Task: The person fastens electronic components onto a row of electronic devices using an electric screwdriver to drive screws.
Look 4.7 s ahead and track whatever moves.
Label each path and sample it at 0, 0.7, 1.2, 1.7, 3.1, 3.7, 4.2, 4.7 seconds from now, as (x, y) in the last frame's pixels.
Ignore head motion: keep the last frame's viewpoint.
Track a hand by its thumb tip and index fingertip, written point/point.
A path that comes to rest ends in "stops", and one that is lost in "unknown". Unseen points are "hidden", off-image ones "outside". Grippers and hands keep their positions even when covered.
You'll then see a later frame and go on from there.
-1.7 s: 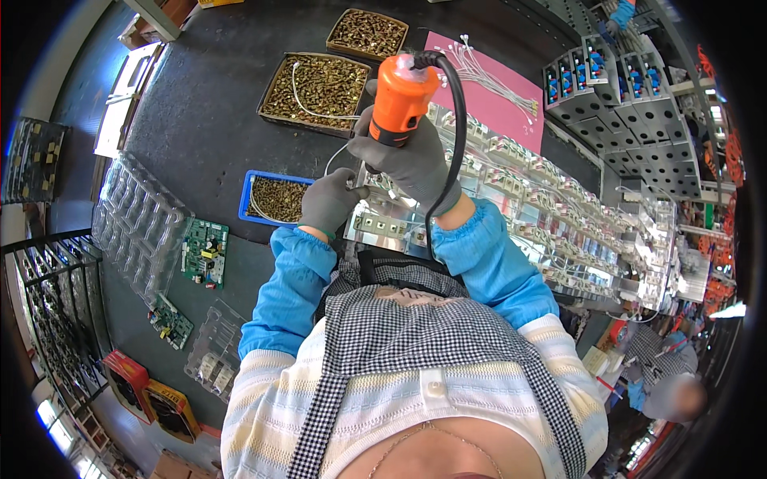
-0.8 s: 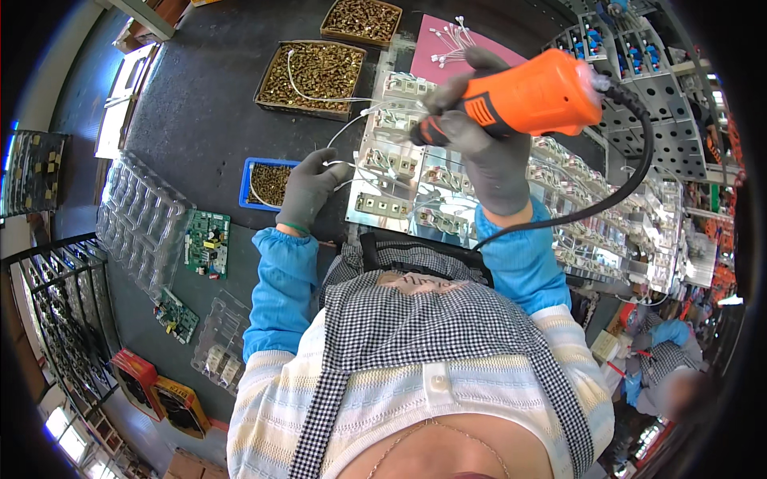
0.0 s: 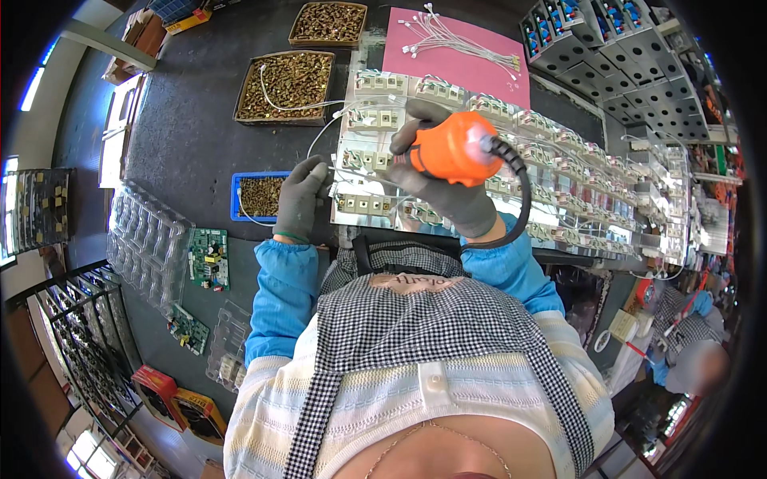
orange and black electric screwdriver: (443, 150) (419, 103) (376, 98) (369, 112) (625, 344) (625, 353) (629, 355) (608, 440)
left hand: (323, 168)/(323, 161) (294, 159)/(304, 149) (278, 164)/(287, 147) (282, 165)/(284, 153) (353, 38)/(334, 19) (364, 4)/(352, 2) outside/(303, 5) outside
right hand: (398, 172)/(411, 111) (378, 152)/(378, 95) (361, 147)/(366, 100) (360, 158)/(366, 108) (632, 345)/(632, 335) (631, 350)/(637, 344) (635, 356)/(642, 349) (599, 469)/(613, 447)

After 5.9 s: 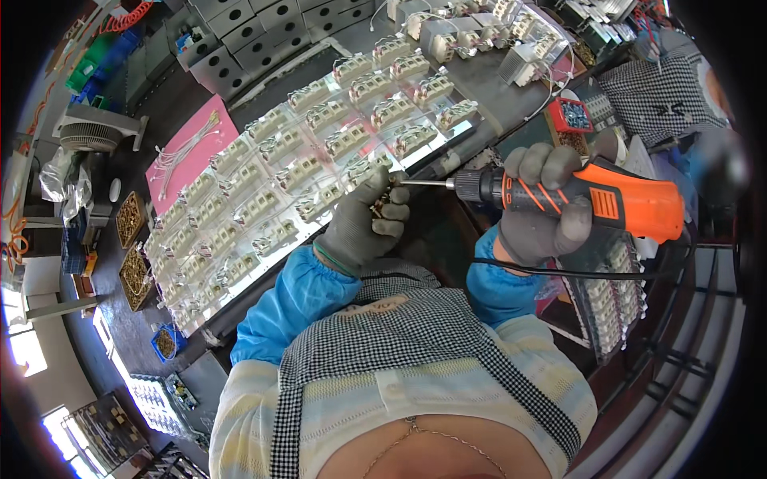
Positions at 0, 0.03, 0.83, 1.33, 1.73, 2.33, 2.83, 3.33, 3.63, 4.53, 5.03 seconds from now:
orange and black electric screwdriver: (573, 195) (572, 195) (532, 91) (527, 25) (504, 1) (470, 0) (458, 6) outside outside outside outside
handful of brass screws: (382, 201) (385, 201) (396, 164) (437, 94) hidden hidden hidden (403, 71) (406, 83) hidden hidden
left hand: (383, 177)/(402, 180) (384, 175)/(403, 178) (391, 130)/(409, 138) (425, 68)/(441, 77) (408, 67)/(391, 60) (410, 84)/(399, 79) (411, 86)/(401, 83) (392, 56)/(405, 57) (404, 63)/(410, 65) (417, 70)/(408, 71) (381, 71)/(377, 75)
right hand: (585, 216)/(601, 125) (584, 212)/(600, 126) (535, 77)/(529, 53) (532, 12)/(520, 2) outside (444, 10)/outside (426, 27)/outside outside outside outside outside

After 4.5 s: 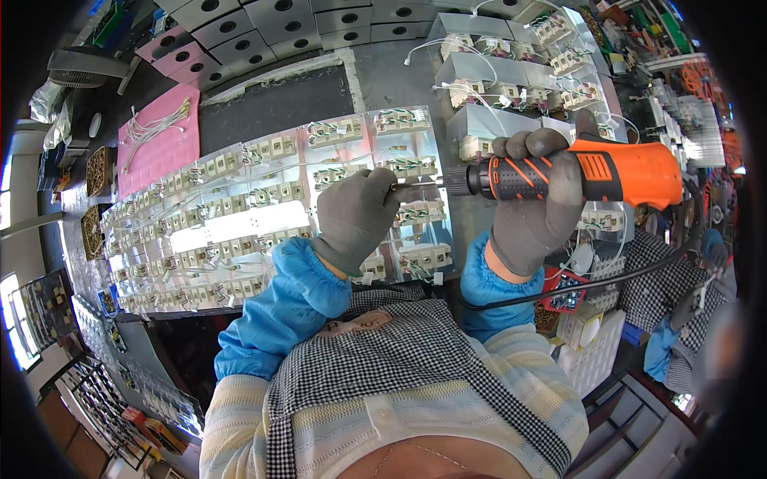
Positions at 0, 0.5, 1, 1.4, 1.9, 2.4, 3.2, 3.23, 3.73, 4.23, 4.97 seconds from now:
orange and black electric screwdriver: (573, 176) (517, 120) (439, 124) (432, 127) (435, 116) (445, 125) (422, 108) (419, 110) (440, 107) (444, 107) (403, 130)
handful of brass screws: hidden hidden (318, 222) (326, 226) (317, 232) (321, 229) (315, 252) (314, 253) (313, 259) (313, 258) (316, 253)
left hand: (402, 191)/(389, 185) (344, 186)/(347, 173) (312, 196)/(331, 179) (326, 192)/(341, 176) (313, 204)/(328, 186) (321, 200)/(336, 183) (309, 221)/(325, 204) (308, 223)/(324, 205) (303, 235)/(318, 216) stops
right hand: (556, 169)/(582, 114) (452, 115)/(491, 67) (377, 167)/(386, 92) (370, 163)/(380, 136) (378, 160)/(381, 139) (379, 159)/(390, 102) (359, 151)/(374, 119) (359, 151)/(374, 119) (379, 137)/(398, 90) (390, 127)/(406, 91) (358, 167)/(365, 122)

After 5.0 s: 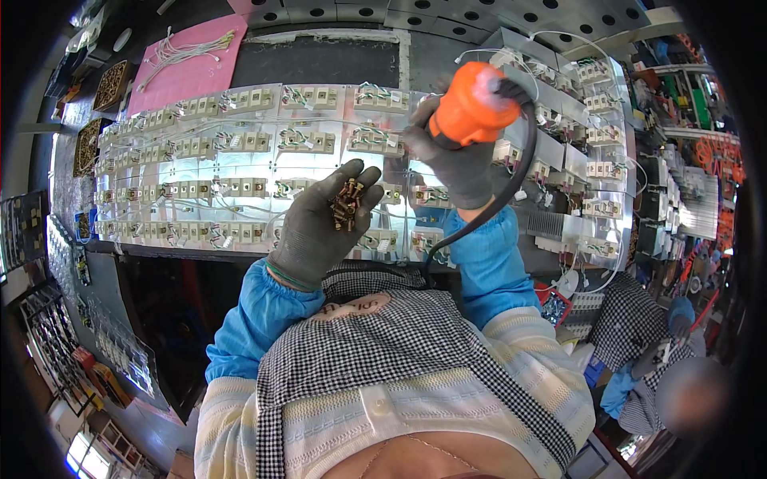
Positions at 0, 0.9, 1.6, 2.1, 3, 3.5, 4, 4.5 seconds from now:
orange and black electric screwdriver: (467, 111) (495, 103) (490, 89) (491, 95) (571, 167) (555, 122) (553, 114) (550, 122)
handful of brass screws: (346, 205) (351, 214) (351, 205) (346, 210) (356, 207) (357, 204) (340, 224) (350, 218)
left hand: (338, 182)/(361, 167) (349, 192)/(362, 171) (345, 183)/(365, 170) (340, 185)/(363, 171) (356, 177)/(375, 165) (349, 180)/(372, 170) (337, 191)/(357, 184) (352, 181)/(367, 172)
right hand: (416, 131)/(434, 94) (445, 131)/(450, 91) (429, 117)/(446, 78) (432, 117)/(456, 72) (532, 152)/(568, 122) (500, 122)/(523, 104) (500, 122)/(510, 108) (499, 125)/(512, 106)

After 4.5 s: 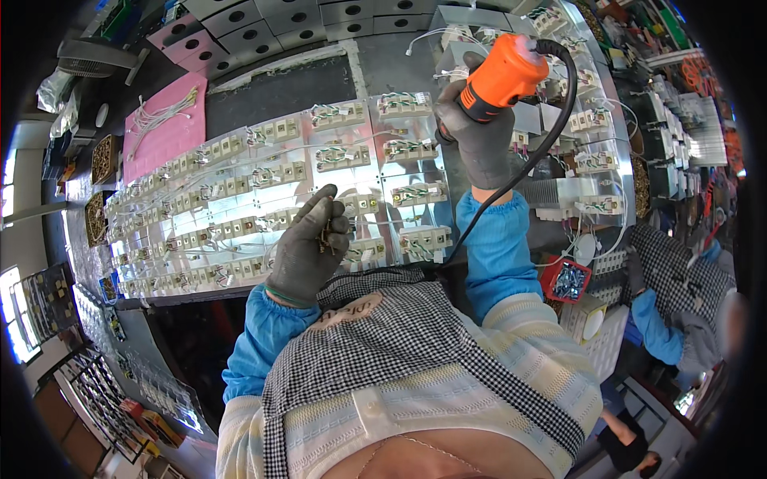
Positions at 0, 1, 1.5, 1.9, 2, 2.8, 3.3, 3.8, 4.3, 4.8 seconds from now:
orange and black electric screwdriver: (494, 85) (518, 125) (537, 55) (519, 54) (515, 57) (537, 64) (539, 77) (541, 83) (536, 82) (517, 74)
handful of brass screws: (326, 236) (347, 221) hidden hidden hidden (373, 127) (366, 127) hidden hidden hidden
left hand: (317, 202)/(333, 189) (339, 185)/(364, 197) (394, 120)/(383, 91) (394, 120)/(389, 105) (393, 120)/(389, 106) (374, 97)/(394, 99) (358, 99)/(381, 104) (379, 113)/(393, 106) (394, 129)/(398, 109) (387, 137)/(390, 120)
right hand: (440, 106)/(450, 82) (536, 110)/(523, 64) (489, 43)/(514, 24) (457, 51)/(470, 45) (448, 55)/(462, 42) (579, 72)/(567, 22) (579, 80)/(565, 39) (575, 80)/(562, 42) (550, 66)/(546, 41) (513, 64)/(524, 33)

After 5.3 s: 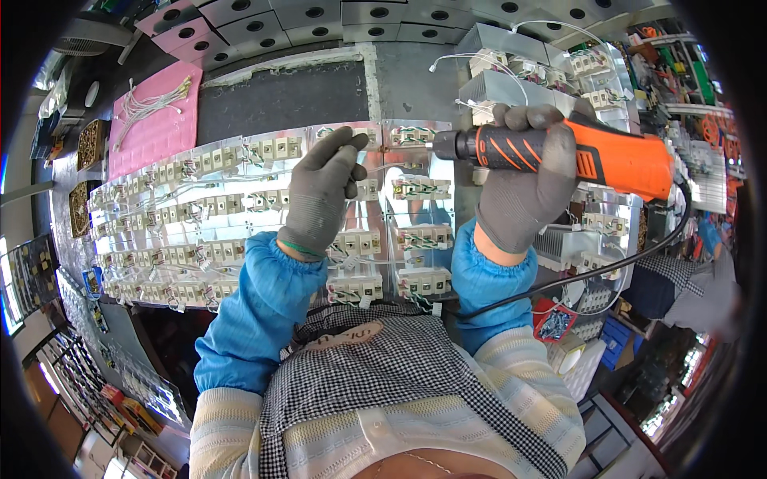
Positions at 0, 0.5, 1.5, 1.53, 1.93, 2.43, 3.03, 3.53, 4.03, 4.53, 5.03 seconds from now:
orange and black electric screwdriver: (561, 153) (482, 73) (466, 71) (468, 71) (471, 62) (459, 61) (547, 110) (558, 129) (528, 74) (542, 85) (589, 220)
handful of brass screws: hidden (301, 208) (310, 229) (311, 230) (305, 254) (286, 226) (293, 265) (317, 245) (312, 250) hidden hidden
left hand: (351, 151)/(354, 134) (293, 170)/(307, 152) (304, 193)/(320, 176) (305, 195)/(321, 177) (296, 215)/(311, 202) (272, 197)/(290, 189) (287, 224)/(302, 212) (305, 217)/(326, 206) (312, 218)/(328, 209) (295, 216)/(316, 202) (312, 197)/(322, 217)
right hand: (554, 132)/(574, 98) (411, 87)/(441, 42) (400, 88)/(420, 48) (400, 87)/(420, 49) (414, 73)/(434, 42) (397, 80)/(417, 45) (485, 91)/(525, 45) (512, 111)/(545, 87) (480, 76)/(495, 58) (507, 101)/(533, 59) (566, 245)/(572, 169)

